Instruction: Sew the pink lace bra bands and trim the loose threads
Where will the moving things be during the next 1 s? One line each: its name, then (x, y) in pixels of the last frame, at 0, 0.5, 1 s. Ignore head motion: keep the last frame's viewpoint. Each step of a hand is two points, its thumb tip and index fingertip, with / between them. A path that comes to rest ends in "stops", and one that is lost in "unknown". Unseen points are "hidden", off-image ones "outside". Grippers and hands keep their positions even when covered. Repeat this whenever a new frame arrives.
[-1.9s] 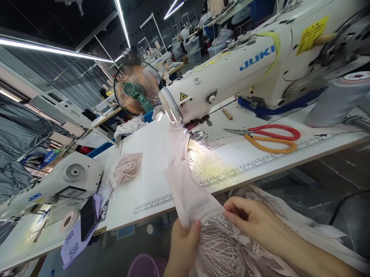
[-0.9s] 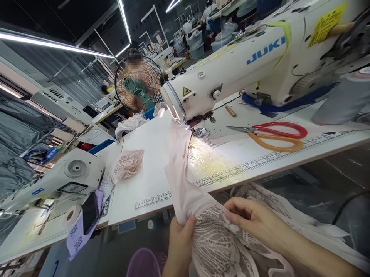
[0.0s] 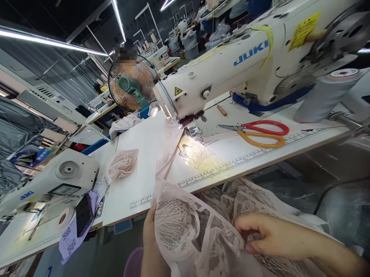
pink lace bra: (188, 227) (198, 234) (201, 236)
left hand: (162, 203)/(163, 198) (183, 218)/(188, 209) (190, 222)/(195, 214)
right hand: (253, 251)/(239, 250) (236, 231)/(237, 242) (210, 212)/(220, 221)

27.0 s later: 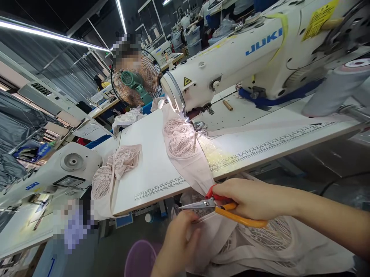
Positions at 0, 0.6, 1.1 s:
red and orange scissors: (223, 208) (211, 204) (210, 197)
pink lace bra: (237, 242) (244, 236) (245, 234)
left hand: (195, 229)/(200, 220) (210, 217)/(210, 216) (212, 215)/(204, 219)
right hand: (230, 209)/(230, 209) (222, 210)/(224, 202) (218, 203)/(220, 195)

